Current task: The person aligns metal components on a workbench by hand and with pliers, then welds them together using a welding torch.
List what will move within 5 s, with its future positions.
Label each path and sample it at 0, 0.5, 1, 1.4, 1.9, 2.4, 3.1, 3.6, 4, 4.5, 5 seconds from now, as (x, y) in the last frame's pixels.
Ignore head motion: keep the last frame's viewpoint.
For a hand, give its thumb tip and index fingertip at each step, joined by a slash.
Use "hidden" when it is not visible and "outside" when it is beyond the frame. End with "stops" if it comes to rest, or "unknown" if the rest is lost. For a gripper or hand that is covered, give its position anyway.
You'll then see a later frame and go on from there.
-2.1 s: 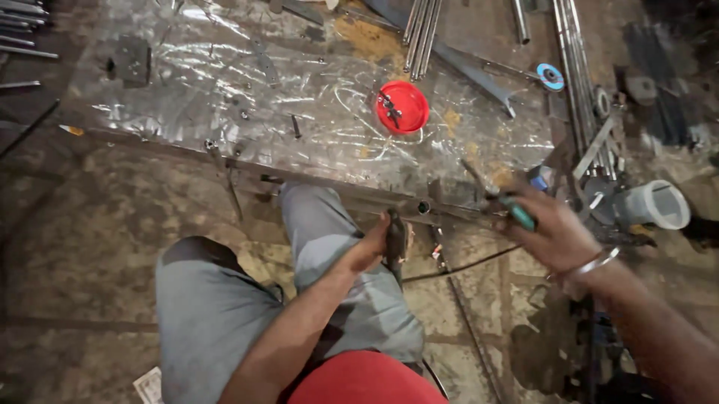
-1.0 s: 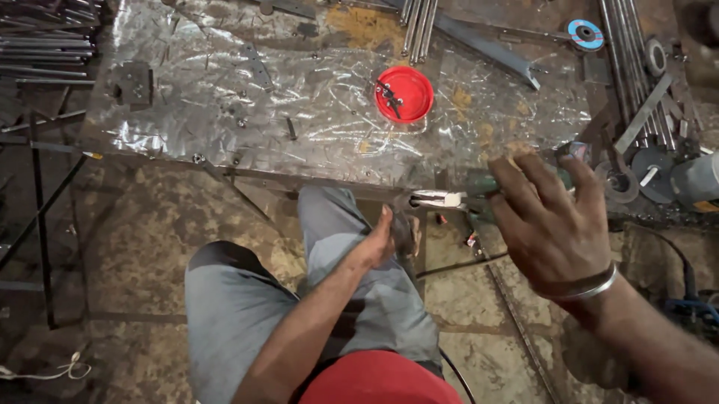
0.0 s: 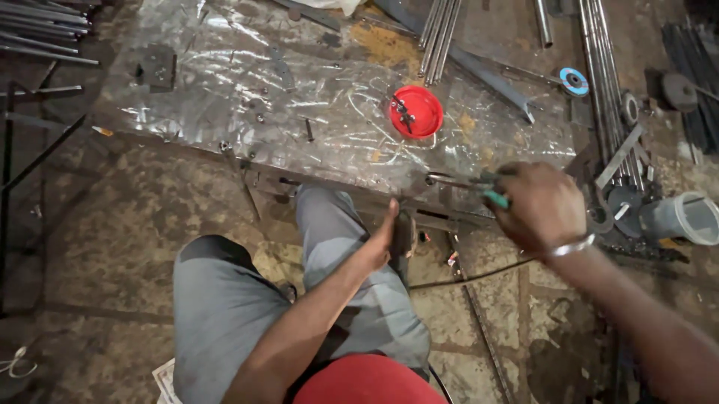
green-handled pliers: (474, 187) (463, 202) (501, 224) (488, 214) (478, 218) (446, 255) (508, 217) (535, 211) (561, 198) (630, 209) (490, 213)
black welding torch: (404, 224) (402, 228) (409, 234) (409, 235) (406, 233) (401, 229) (447, 216) (454, 216) (460, 221) (469, 225) (446, 215)
left hand: (391, 203)/(409, 239) (386, 210)/(419, 235) (391, 211)/(417, 236) (394, 213)/(422, 236) (391, 211)/(414, 233) (383, 213)/(417, 231) (445, 234)/(431, 222) (452, 238)/(435, 226) (451, 248)/(439, 222) (449, 258)/(452, 228) (449, 234)/(439, 233)
right hand: (489, 194)/(498, 187) (455, 220)/(453, 219) (508, 247)/(521, 249) (507, 237)/(524, 235) (485, 232)/(499, 242) (452, 276)/(450, 262) (504, 231)/(503, 241) (523, 226)/(524, 227) (553, 213)/(548, 217) (592, 211)/(595, 215) (480, 229)/(483, 235)

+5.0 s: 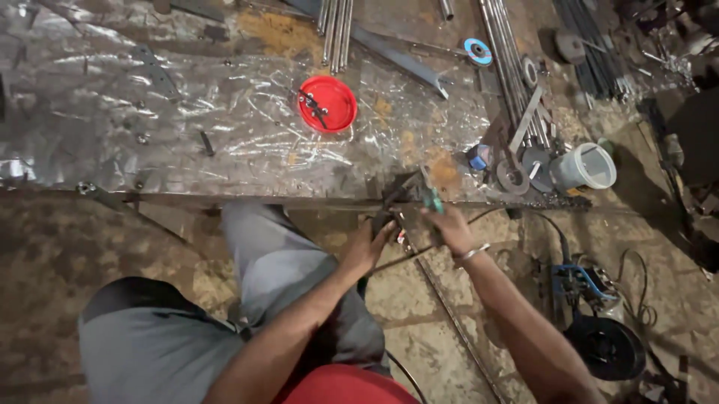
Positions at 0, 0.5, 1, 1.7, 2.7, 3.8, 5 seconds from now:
green-handled pliers: (431, 195) (573, 231) (453, 255) (488, 222) (417, 149) stops
black welding torch: (388, 205) (437, 235) (430, 238) (415, 227) (383, 208) (461, 208) (465, 211)
left hand: (392, 225)/(383, 224) (430, 249)/(422, 228) (422, 245)/(423, 242) (409, 255)/(399, 235) (360, 253)/(360, 213) (348, 197)/(343, 171) (337, 218)/(325, 185)
right hand: (423, 213)/(427, 219) (542, 235)/(545, 237) (449, 268)/(450, 269) (465, 231)/(467, 236) (343, 254)/(354, 240) (453, 211)/(452, 213) (461, 206)/(468, 208)

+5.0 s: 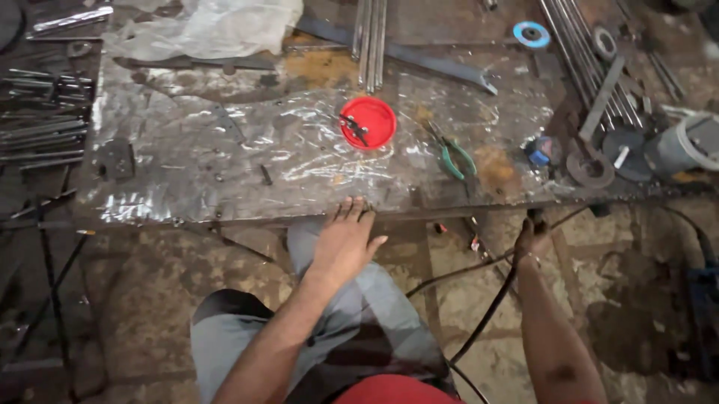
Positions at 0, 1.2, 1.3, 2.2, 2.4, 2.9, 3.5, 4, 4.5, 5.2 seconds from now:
black welding torch: (534, 219) (525, 227) (525, 225) (576, 261) (463, 212) (350, 155) (343, 155) (350, 167) stops
left hand: (383, 239)/(369, 209) (385, 239)/(372, 218) (385, 238)/(372, 218) (382, 235)/(371, 220) (371, 246)/(362, 231) (338, 263)/(333, 249) (335, 263)/(330, 249) (311, 251)/(306, 235) (299, 226)/(289, 216) (236, 235)/(222, 233)
right hand: (527, 214)/(537, 216) (512, 219)/(517, 231) (513, 216)/(521, 228) (564, 254)/(583, 258) (461, 232)/(473, 218) (363, 176)/(376, 153) (364, 182)/(375, 160) (379, 189)/(384, 178) (384, 162)/(387, 156) (391, 164)/(396, 157)

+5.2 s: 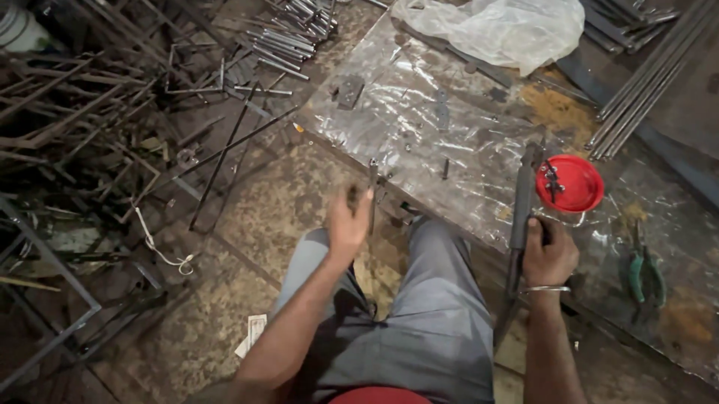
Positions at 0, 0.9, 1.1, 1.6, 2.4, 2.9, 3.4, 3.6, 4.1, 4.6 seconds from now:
long steel tube: (372, 196) (372, 196) (372, 196) (364, 197) (371, 217) (357, 225) (218, 169) (93, 136) (109, 204) (272, 235)
left hand: (369, 192)/(357, 184) (382, 176)/(372, 164) (387, 169)/(379, 161) (376, 180)/(371, 172) (396, 211)/(393, 203) (388, 213)/(390, 211) (248, 172)/(259, 179) (126, 149)/(144, 149) (7, 196)/(50, 190) (203, 194)/(213, 202)
right hand: (533, 220)/(541, 216) (527, 209)/(532, 207) (529, 208)/(532, 208) (531, 208)/(535, 207) (474, 150)/(427, 153) (373, 143)/(328, 145) (467, 240)/(426, 225) (479, 259)/(437, 243) (426, 269)/(418, 249) (385, 289)/(382, 261)

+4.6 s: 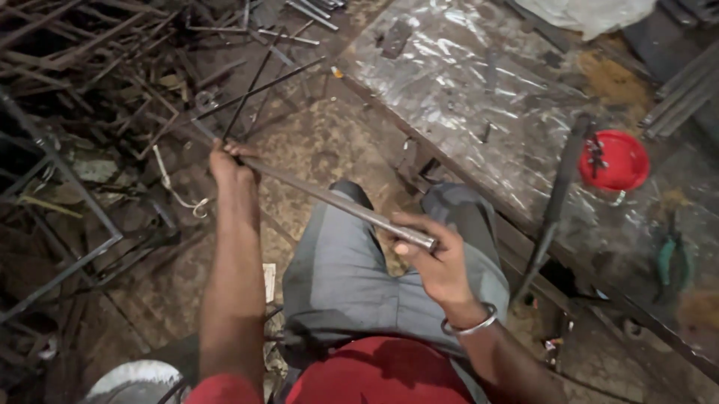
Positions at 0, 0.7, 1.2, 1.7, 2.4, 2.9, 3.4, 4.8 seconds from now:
long steel tube: (286, 177) (355, 199) (362, 179) (364, 170) (360, 163) (375, 176) (376, 173) (382, 181)
left hand: (214, 135)/(225, 145) (354, 182)/(363, 175) (382, 182)/(381, 172) (380, 178)/(378, 173) (389, 174)/(391, 159) (391, 177)/(392, 176) (390, 173)/(391, 170) (390, 232)/(389, 221)
right hand: (397, 247)/(397, 220) (369, 186)/(374, 174) (374, 168)/(377, 157) (385, 152)/(390, 140) (384, 149)/(390, 140) (331, 227)/(352, 227) (324, 272)/(331, 267) (572, 202)/(575, 193)

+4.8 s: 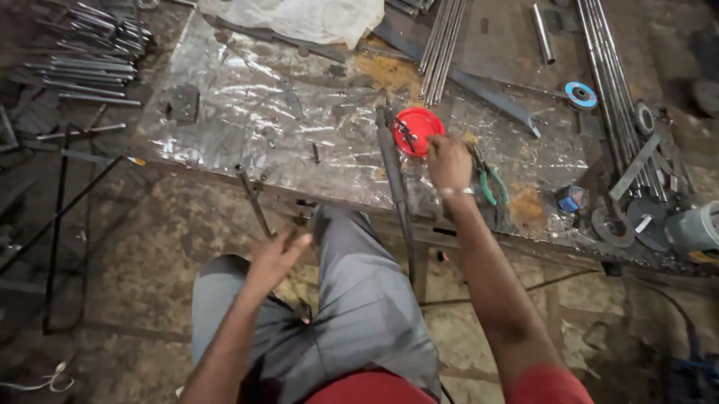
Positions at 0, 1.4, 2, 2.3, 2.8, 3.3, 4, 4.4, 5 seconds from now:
small black bolt: (316, 153) (316, 153) (332, 135) (335, 152) (332, 207) (320, 226) (331, 245) (334, 250) (335, 250)
small silver nut: hidden hidden hidden hidden (367, 200) (339, 220) (342, 243) (346, 249) (347, 249)
left hand: (303, 241)/(300, 233) (347, 212)/(349, 211) (348, 131)/(333, 130) (342, 155)/(327, 149) (331, 213)/(333, 204) (314, 232)/(320, 226) (320, 242)/(325, 256) (323, 246)/(323, 258) (325, 249)/(328, 250)
right hand: (430, 147)/(429, 140) (411, 184)/(412, 177) (434, 178)/(440, 174) (434, 177)/(439, 172) (376, 202)/(374, 196) (341, 229)/(341, 217) (342, 248)/(344, 236) (345, 253)/(346, 242) (346, 250)/(347, 246)

